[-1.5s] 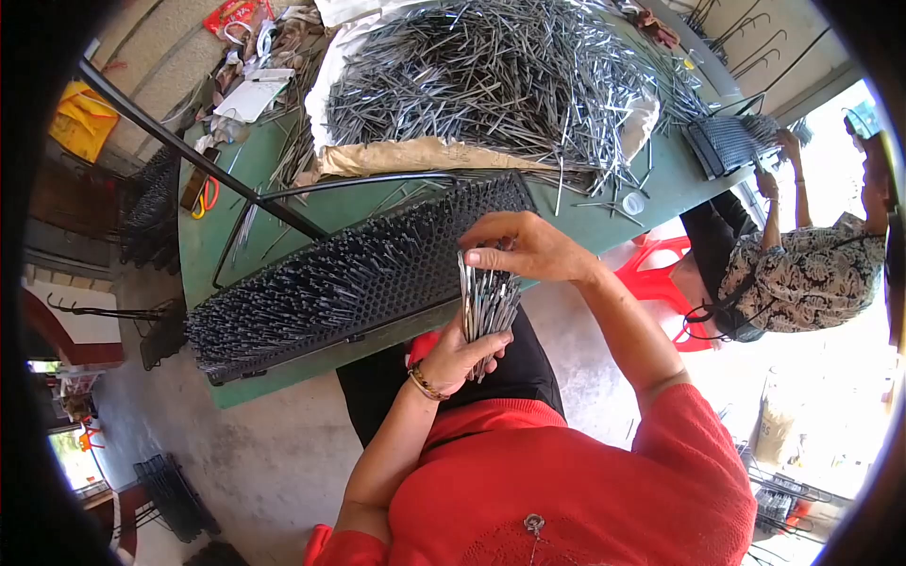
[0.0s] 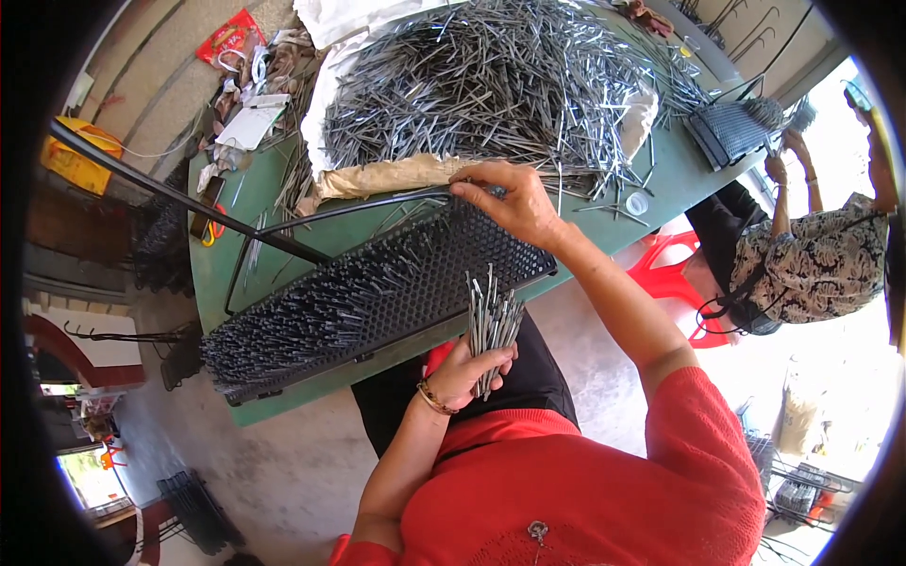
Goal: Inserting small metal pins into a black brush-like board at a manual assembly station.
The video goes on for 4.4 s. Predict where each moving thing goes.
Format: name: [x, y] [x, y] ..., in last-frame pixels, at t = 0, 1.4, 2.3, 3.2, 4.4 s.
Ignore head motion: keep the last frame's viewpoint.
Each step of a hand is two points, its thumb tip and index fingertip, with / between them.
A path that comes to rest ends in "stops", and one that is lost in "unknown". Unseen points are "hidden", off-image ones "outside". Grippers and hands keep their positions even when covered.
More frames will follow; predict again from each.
right hand: [459, 190]/[460, 180] [455, 206]/[450, 190] [484, 230]/[485, 231] [486, 183]/[487, 173] [508, 189]/[498, 191]

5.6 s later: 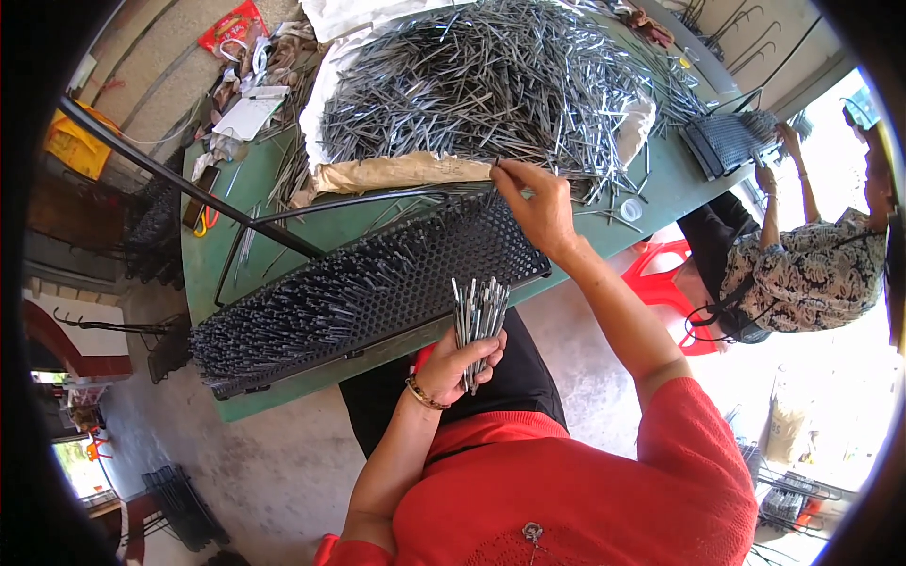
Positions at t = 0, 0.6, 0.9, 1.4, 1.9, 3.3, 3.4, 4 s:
bundle of thin metal pins: [477, 321] [477, 323] [476, 321] [496, 332] [497, 323] [491, 326] [491, 326] [475, 323]
left hand: [497, 344]/[498, 327] [495, 346]/[496, 332] [494, 343]/[497, 330] [514, 356]/[518, 341] [514, 347]/[517, 334] [508, 345]/[510, 337] [508, 346]/[511, 337] [496, 343]/[501, 329]
right hand: [497, 177]/[502, 165] [494, 206]/[485, 184] [500, 200]/[499, 183] [483, 294]/[480, 292] [515, 217]/[508, 219] [513, 185]/[511, 173] [512, 187]/[510, 175] [512, 213]/[510, 203]

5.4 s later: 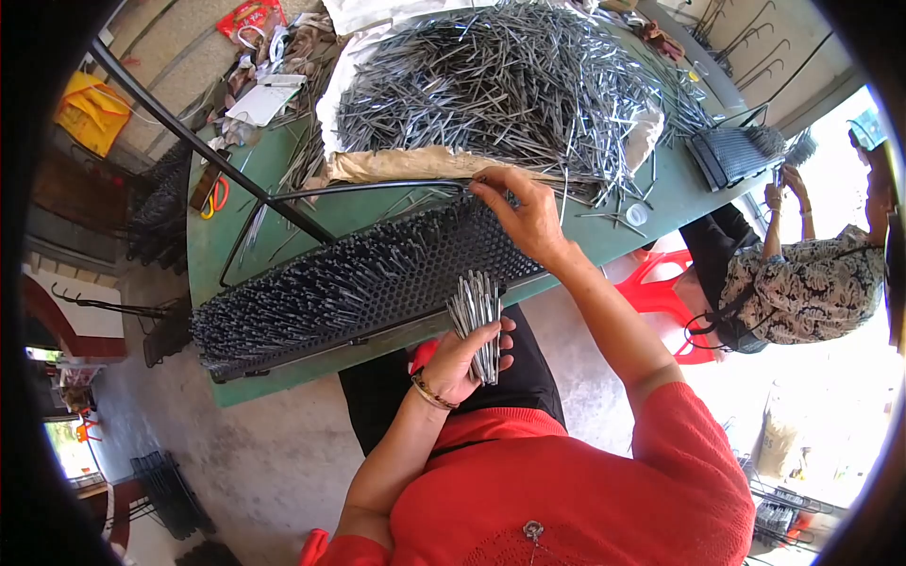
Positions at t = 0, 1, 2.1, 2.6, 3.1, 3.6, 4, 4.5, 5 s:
left hand: [495, 327]/[499, 313] [495, 324]/[500, 312] [495, 316]/[499, 304] [495, 319]/[498, 303] [495, 318]/[498, 303] [493, 312]/[494, 293] [500, 315]/[502, 297] [499, 318]/[500, 301] [500, 322]/[504, 304]
right hand: [480, 189]/[483, 175] [475, 207]/[465, 188] [513, 217]/[509, 203] [492, 192]/[490, 175] [488, 206]/[477, 188] [487, 289]/[491, 286] [498, 259]/[497, 260] [514, 171]/[515, 155] [503, 189]/[511, 172]

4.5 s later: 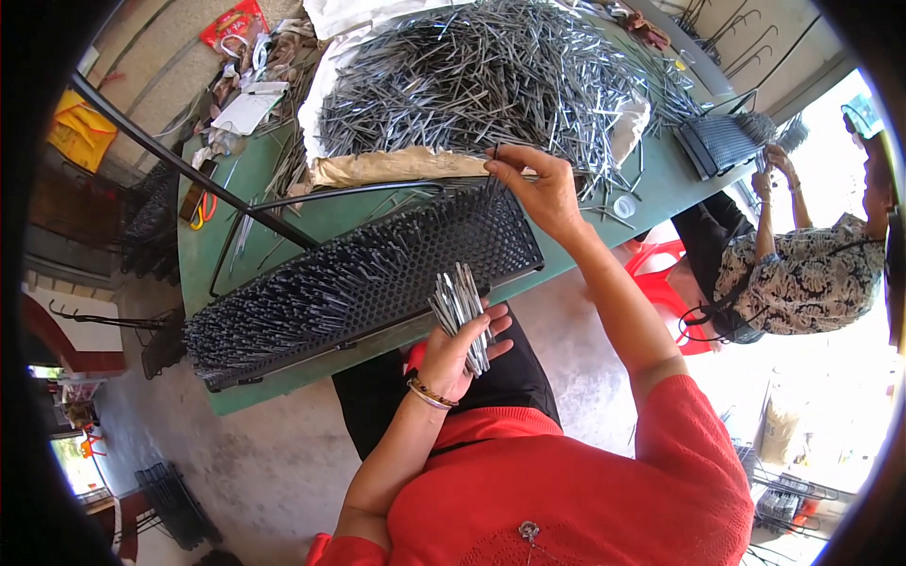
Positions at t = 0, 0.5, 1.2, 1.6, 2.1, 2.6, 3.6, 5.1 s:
right hand: [493, 168]/[494, 152] [483, 187]/[490, 170] [483, 196]/[478, 168] [489, 203]/[487, 187] [489, 259]/[488, 264] [510, 168]/[511, 155] [487, 239]/[491, 232] [437, 210]/[435, 194]

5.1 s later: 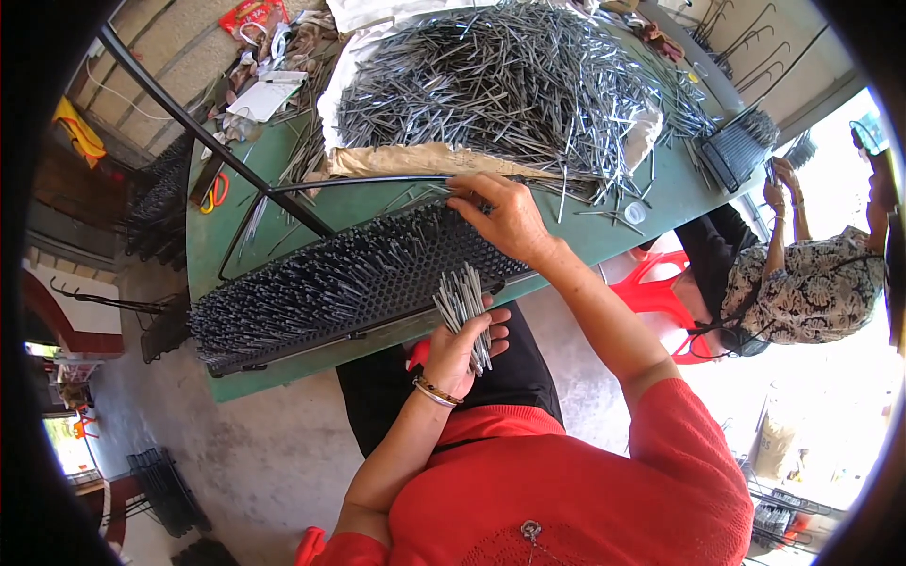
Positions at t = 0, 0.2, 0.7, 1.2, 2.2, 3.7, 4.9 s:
right hand: [457, 204]/[456, 189] [457, 212]/[449, 194] [448, 205]/[443, 186] [474, 230]/[482, 222] [484, 192]/[481, 179] [501, 179]/[503, 165] [490, 205]/[483, 185]

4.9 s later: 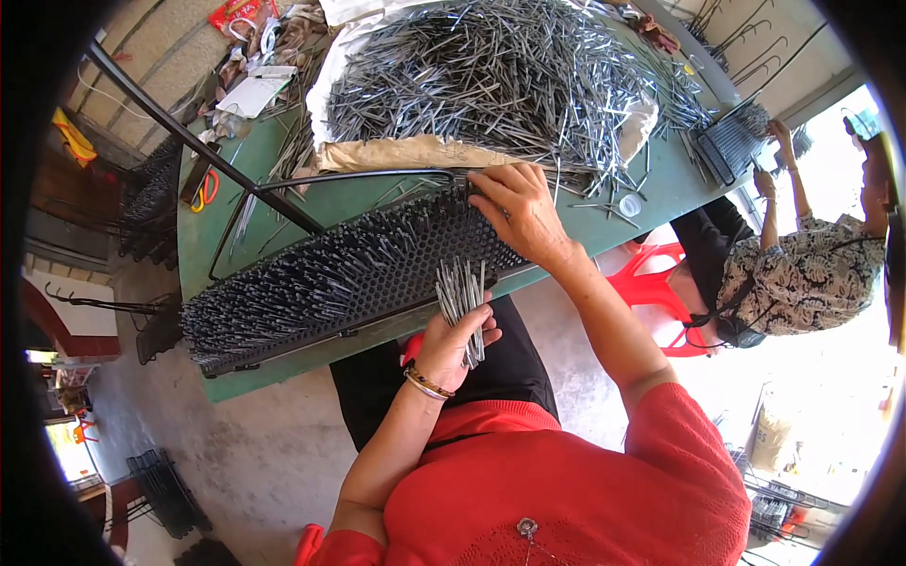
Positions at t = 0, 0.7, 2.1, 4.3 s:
right hand: [481, 198]/[474, 178] [492, 265]/[496, 263] [497, 189]/[497, 163] [518, 178]/[519, 160]

